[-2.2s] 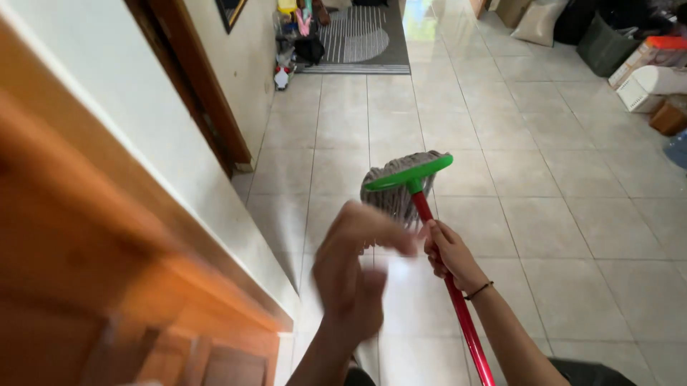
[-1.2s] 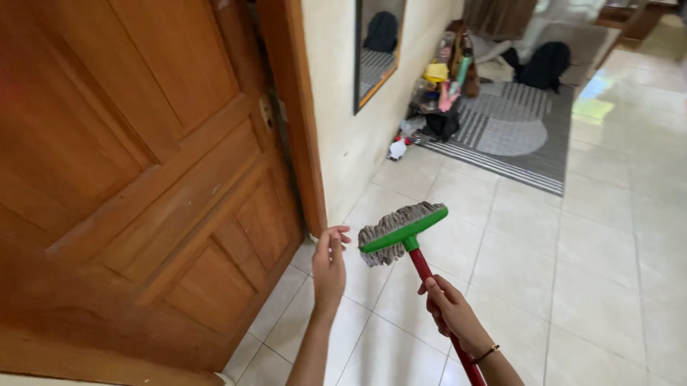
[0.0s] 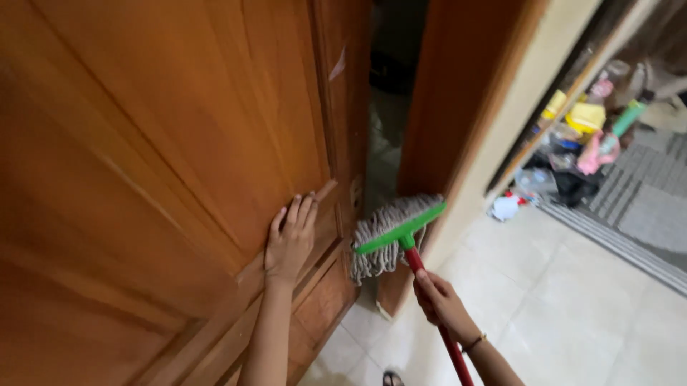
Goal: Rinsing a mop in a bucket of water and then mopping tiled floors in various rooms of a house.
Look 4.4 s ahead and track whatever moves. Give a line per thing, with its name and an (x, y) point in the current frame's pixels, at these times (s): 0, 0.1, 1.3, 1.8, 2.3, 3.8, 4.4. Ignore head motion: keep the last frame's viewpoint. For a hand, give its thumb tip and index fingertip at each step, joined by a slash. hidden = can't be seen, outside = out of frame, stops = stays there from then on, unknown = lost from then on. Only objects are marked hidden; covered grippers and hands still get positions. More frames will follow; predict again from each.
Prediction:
string mop with red handle and green head: (414, 261) (407, 254) hidden (396, 196) (399, 163) (373, 77) (424, 62)
orange-brown wooden panel door: (182, 182) (176, 172) outside outside outside hidden hidden
left hand: (309, 220)/(310, 200) (299, 214)/(300, 195) outside outside (397, 34)/(419, 39) (315, 95)/(323, 98) (421, 118)/(419, 116)

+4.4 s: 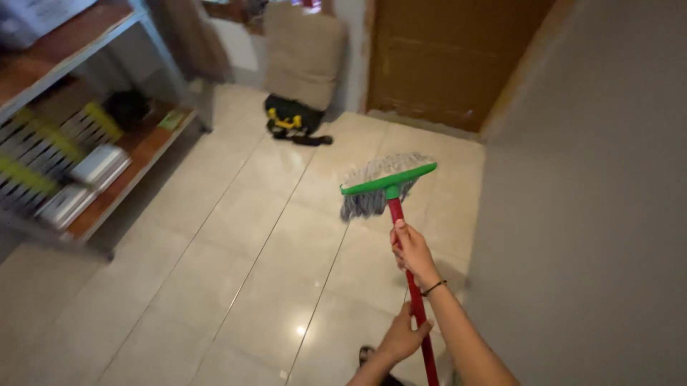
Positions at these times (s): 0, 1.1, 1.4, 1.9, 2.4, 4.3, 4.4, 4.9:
string mop with red handle and green head: (398, 218) (391, 134) (405, 106) (401, 79) (402, 40) (419, 72) (412, 69) (461, 73)
left hand: (429, 319)/(418, 303) (397, 147)/(401, 157) (400, 132)/(402, 139) (408, 103)/(405, 90) (405, 74)/(405, 69) (444, 93)/(438, 97) (434, 94)/(428, 97) (487, 108)/(484, 109)
right hand: (400, 222)/(393, 242) (404, 173)/(407, 170) (422, 132)/(422, 129) (412, 63)/(406, 70) outside (491, 61)/(485, 61) (475, 53)/(468, 59) (541, 47)/(539, 58)

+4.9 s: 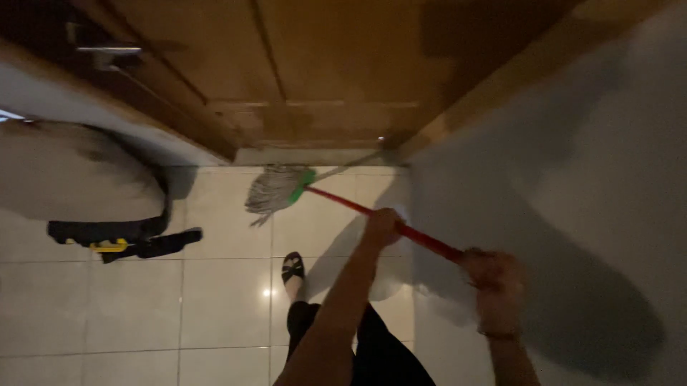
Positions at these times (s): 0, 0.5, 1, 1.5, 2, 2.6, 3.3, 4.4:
string mop with red handle and green head: (354, 206) (420, 211) (293, 224) (313, 226) (447, 232) (331, 225) (326, 217) (292, 247)
left hand: (406, 228)/(401, 226) (469, 245)/(465, 236) (343, 233)/(337, 233) (358, 239)/(353, 240) (483, 266)/(482, 261) (376, 241)/(370, 240) (370, 238)/(367, 235) (346, 254)/(340, 252)
right hand: (492, 259)/(488, 280) (550, 279)/(545, 301) (403, 238)/(398, 243) (439, 271)/(430, 263) (561, 318)/(552, 325) (442, 280)/(450, 271) (474, 280)/(458, 272) (420, 275)/(421, 297)

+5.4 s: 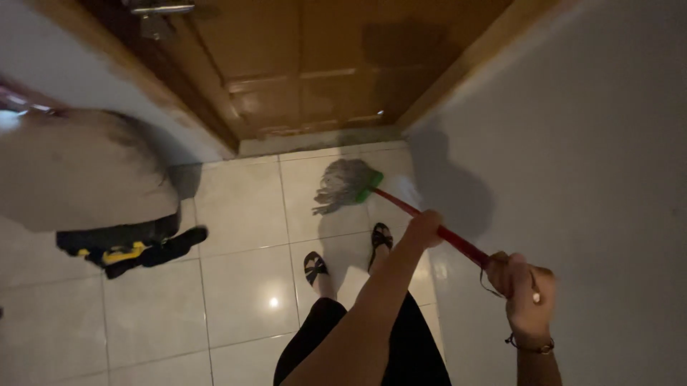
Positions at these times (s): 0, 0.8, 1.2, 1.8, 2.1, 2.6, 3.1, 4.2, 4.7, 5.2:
string mop with red handle and green head: (406, 207) (317, 230) (394, 226) (475, 249) (408, 279) (331, 314) (468, 305) (299, 345) (311, 356) (484, 364)
left hand: (446, 234)/(436, 233) (367, 237)/(357, 233) (447, 245)/(440, 243) (521, 275)/(517, 276) (462, 278)/(456, 278) (376, 298)/(373, 294) (525, 322)/(519, 317) (348, 321)/(343, 313) (363, 333)/(360, 332) (525, 381)/(528, 374)
right hand: (519, 264)/(519, 288) (439, 223)/(432, 236) (531, 250)/(526, 269) (612, 297)/(614, 322) (555, 296)/(560, 321) (447, 318)/(451, 344) (624, 368)/(618, 375) (405, 346)/(408, 366) (424, 368)/outside outside

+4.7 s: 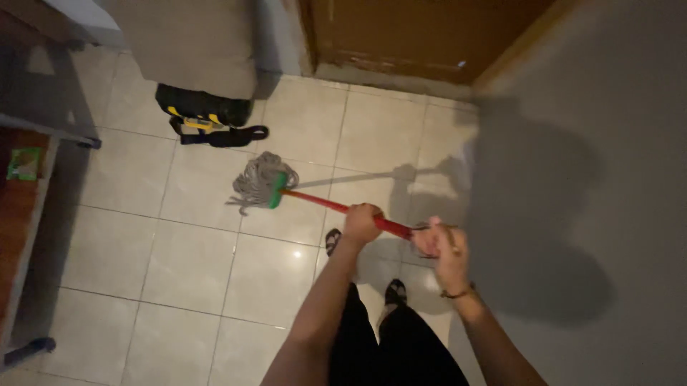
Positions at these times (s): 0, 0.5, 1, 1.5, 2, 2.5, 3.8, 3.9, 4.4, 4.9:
string mop with red handle and green head: (335, 206) (498, 275) (494, 296) (339, 268) (323, 284) (440, 312) (205, 245) (188, 232) (129, 192) (163, 186)
left hand: (385, 221)/(382, 221) (536, 316)/(542, 312) (534, 332)/(531, 330) (395, 278)/(395, 273) (380, 288)/(378, 287) (505, 349)/(503, 342) (273, 253)/(273, 249) (258, 242)/(250, 234) (189, 180)/(198, 187) (243, 178)/(244, 179)
right hand: (440, 223)/(440, 251) (628, 362)/(635, 368) (618, 380)/(594, 375) (454, 298)/(457, 324) (432, 326)/(436, 353) outside (262, 283)/(271, 300) (250, 269)/(255, 280) (120, 205)/(131, 207) (213, 200)/(215, 190)

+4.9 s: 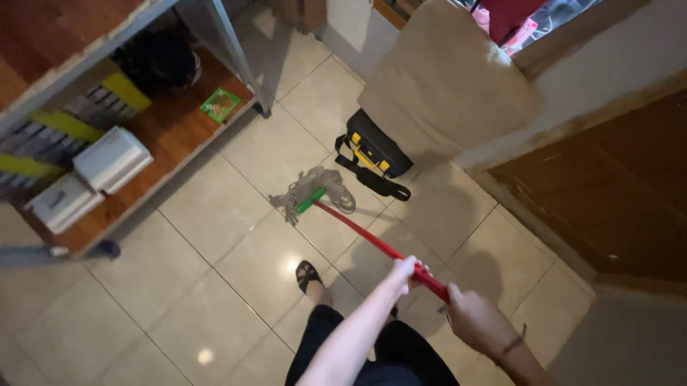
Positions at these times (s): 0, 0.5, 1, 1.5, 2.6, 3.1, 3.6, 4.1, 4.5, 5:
string mop with red handle and green head: (363, 233) (323, 179) (306, 96) (314, 68) (304, 83) (296, 65) (281, 52) (300, 44) (282, 9) (309, 58)
left hand: (416, 259)/(418, 261) (358, 208)/(359, 221) (327, 153)/(332, 164) (345, 86)/(350, 99) outside unknown
right hand: (446, 307)/(452, 298) (362, 256)/(367, 248) (364, 146)/(367, 142) (364, 79)/(368, 83) (342, 149)/(343, 140) (324, 114)/(326, 114) (311, 113)/(316, 117) (338, 100)/(344, 99) (326, 54)/(328, 51) (375, 108)/(372, 93)

